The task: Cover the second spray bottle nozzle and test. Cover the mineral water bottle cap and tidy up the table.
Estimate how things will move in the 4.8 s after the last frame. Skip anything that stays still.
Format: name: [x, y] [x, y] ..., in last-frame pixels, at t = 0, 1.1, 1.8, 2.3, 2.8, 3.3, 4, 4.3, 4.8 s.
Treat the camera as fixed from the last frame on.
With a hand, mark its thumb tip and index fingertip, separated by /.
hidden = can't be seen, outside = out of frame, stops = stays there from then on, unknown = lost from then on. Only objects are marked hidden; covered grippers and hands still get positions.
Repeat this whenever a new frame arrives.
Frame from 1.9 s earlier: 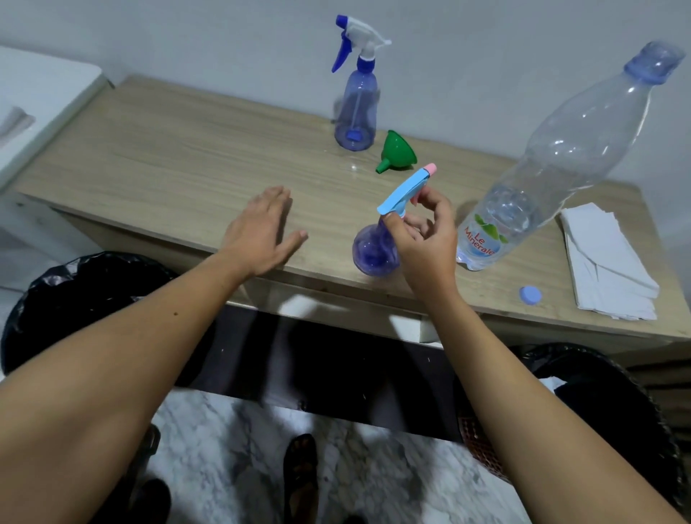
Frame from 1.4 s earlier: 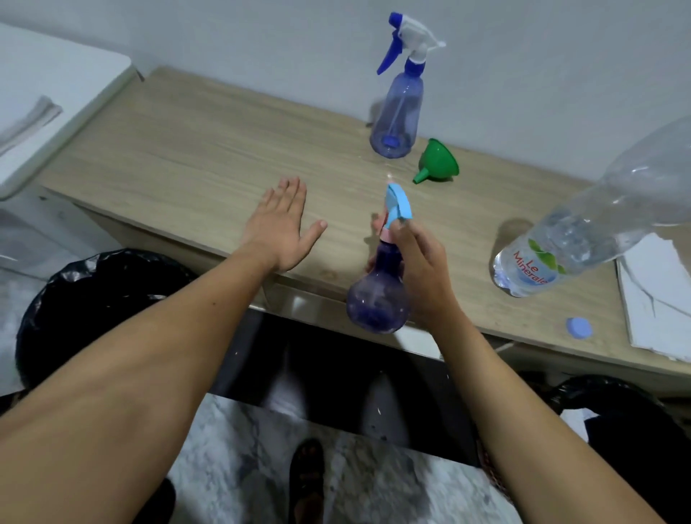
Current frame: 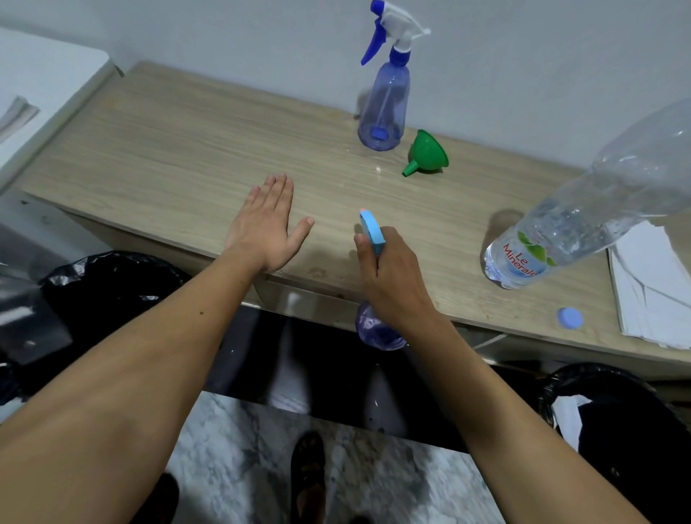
round purple spray bottle with blue and pink nozzle: [375, 308] [381, 257] [340, 154] [322, 103] [324, 98] stops
large clear mineral water bottle: [599, 205] [599, 205] [599, 205] [599, 205] [599, 205] [599, 205] [599, 205] [599, 205] [601, 191]
left hand: [308, 215]/[286, 178] [335, 252]/[324, 213] [342, 197]/[328, 152] [331, 135]/[314, 97] [332, 131]/[317, 95] [336, 133]/[304, 87] [375, 197]/[345, 160] [491, 235]/[465, 196] [581, 265]/[543, 203]
right hand: [360, 234]/[366, 245] [375, 219]/[384, 201] [339, 114]/[353, 107] [320, 66]/[331, 56] [320, 66]/[335, 50] [327, 77]/[353, 53] [421, 231]/[438, 214] [522, 324]/[540, 313] [552, 320]/[580, 305]

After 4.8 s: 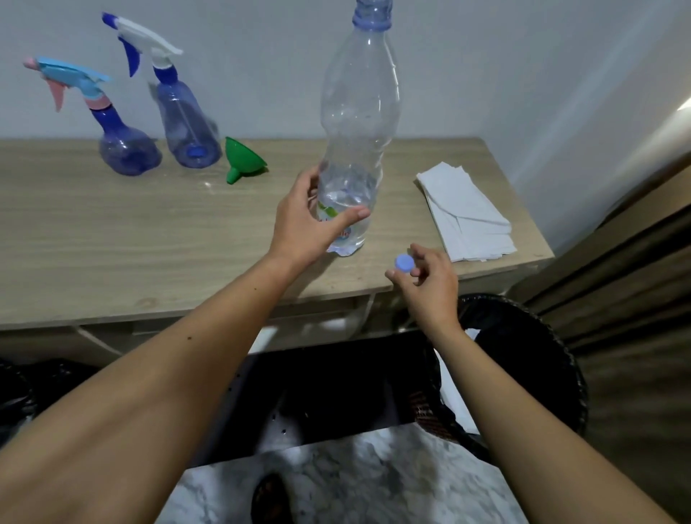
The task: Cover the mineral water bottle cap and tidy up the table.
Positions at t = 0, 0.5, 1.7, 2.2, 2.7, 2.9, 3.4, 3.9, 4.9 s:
large clear mineral water bottle: [356, 146] [354, 152] [362, 158] [359, 163] [353, 163] [352, 164] [361, 154] [365, 142] [327, 92]
light blue bottle cap: [405, 263] [418, 183] outside [370, 5] [364, 13] [365, 17] [383, 17] [391, 58] outside
left hand: [368, 213]/[331, 171] [366, 213]/[333, 177] [363, 215]/[335, 174] [361, 217]/[334, 176] [362, 216]/[336, 180] [362, 217]/[336, 180] [370, 219]/[341, 170] [281, 203]/[240, 174] [264, 161]/[236, 130]
right hand: [390, 271]/[409, 250] [410, 197]/[418, 171] outside [356, 13]/outside [355, 25]/[354, 4] [349, 30]/[360, 17] [370, 54]/[395, 3] [322, 203]/[374, 163] [295, 147]/[334, 115]

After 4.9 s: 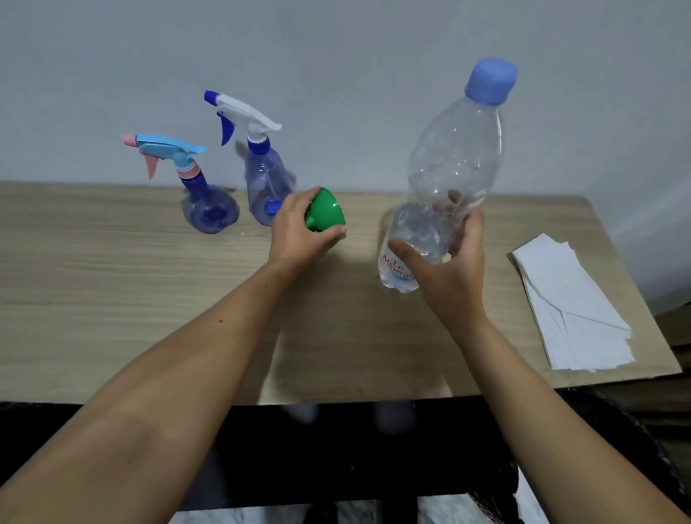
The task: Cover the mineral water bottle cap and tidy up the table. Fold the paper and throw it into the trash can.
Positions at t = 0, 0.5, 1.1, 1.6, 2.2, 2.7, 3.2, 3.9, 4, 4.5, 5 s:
large clear mineral water bottle: [443, 189] [413, 132] [406, 119] [407, 118] [396, 149] stops
light blue bottle cap: [491, 81] [442, 19] [438, 10] [444, 11] hidden hidden hidden hidden hidden hidden hidden
green plastic funnel: [325, 212] [344, 202] [340, 204] [341, 205] [335, 206] stops
folded white paper towel: [569, 283] [569, 283] [569, 283] [569, 283] [569, 283] [570, 284] [574, 283] [419, 290] [381, 294] [295, 342] [293, 347]
left hand: [346, 231]/[318, 191] [352, 225]/[335, 183] [351, 221]/[328, 185] [355, 225]/[328, 178] [435, 270]/[430, 245] [539, 290]/[543, 280] [553, 282]/[550, 279] [401, 298]/[399, 290] [360, 307]/[361, 301] [270, 368]/[265, 354] [285, 371]/[272, 323]
right hand: [394, 243]/[442, 205] [374, 185]/[423, 145] [374, 184]/[417, 137] [375, 192]/[423, 137] [503, 275]/[524, 257] [578, 326]/[584, 318] [566, 314]/[580, 306] [444, 319]/[444, 312] [407, 324]/[408, 317] [330, 359]/[326, 359] [310, 372]/[306, 333]

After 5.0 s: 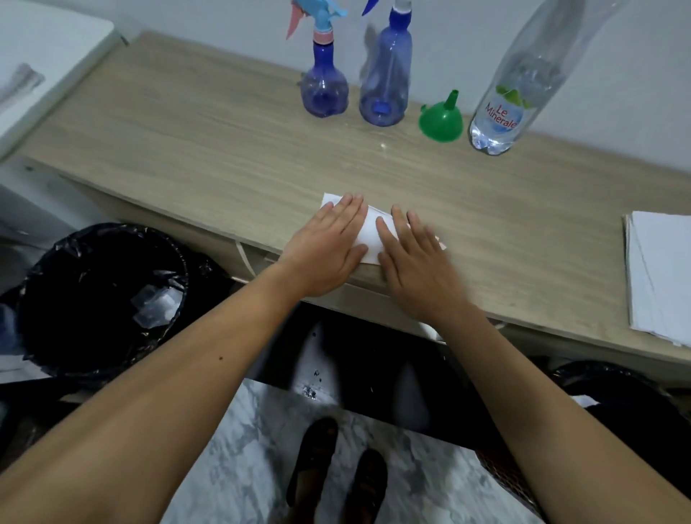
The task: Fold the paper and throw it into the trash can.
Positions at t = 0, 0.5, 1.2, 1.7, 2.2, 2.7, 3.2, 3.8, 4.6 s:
folded white paper towel: [373, 231] [303, 200] [273, 142] [324, 149] [417, 184] [466, 232] [469, 281] [528, 378] [643, 476]
left hand: [363, 244]/[358, 206] [288, 214]/[286, 178] [259, 147]/[260, 119] [312, 153]/[308, 125] [410, 191]/[408, 156] [465, 242]/[460, 204] [467, 299]/[472, 258] [512, 376]/[518, 368] [640, 476]/[664, 458]
right hand: [385, 253]/[386, 224] [307, 223]/[310, 193] [276, 150]/[280, 122] [332, 159]/[331, 131] [433, 200]/[431, 171] [491, 257]/[484, 226] [490, 314]/[489, 281] [565, 410]/[561, 402] [688, 521]/outside

